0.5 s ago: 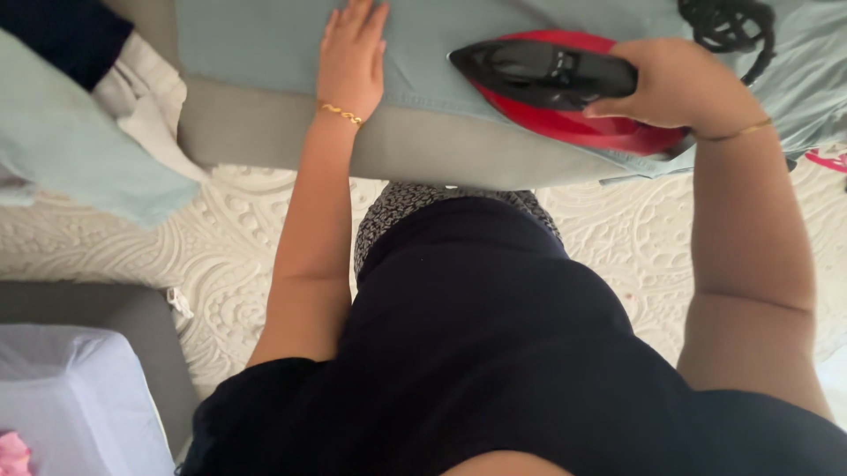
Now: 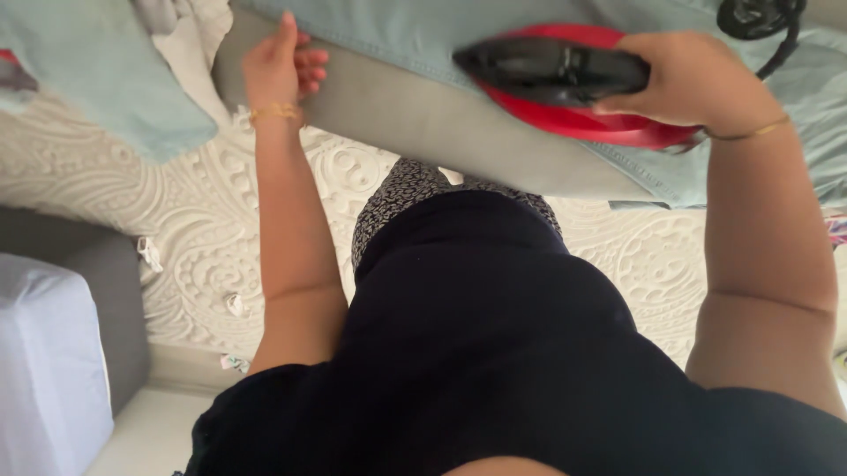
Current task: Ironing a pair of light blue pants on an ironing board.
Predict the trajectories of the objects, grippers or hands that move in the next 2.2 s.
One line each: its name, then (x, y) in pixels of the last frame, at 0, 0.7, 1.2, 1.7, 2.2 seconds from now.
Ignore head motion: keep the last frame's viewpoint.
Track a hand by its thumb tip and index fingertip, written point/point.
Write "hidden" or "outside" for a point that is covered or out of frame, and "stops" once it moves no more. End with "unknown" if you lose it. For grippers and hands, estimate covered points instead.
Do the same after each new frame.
red and black steam iron: (576, 83) (503, 63) (438, 51) (408, 31) hidden
left hand: (286, 16)/(304, 39) outside/(260, 20) outside/(264, 18) (242, 0)/(253, 23) outside/(230, 18)
right hand: (599, 110)/(620, 73) (526, 87)/(543, 48) (461, 67)/(461, 16) (415, 20)/outside unknown

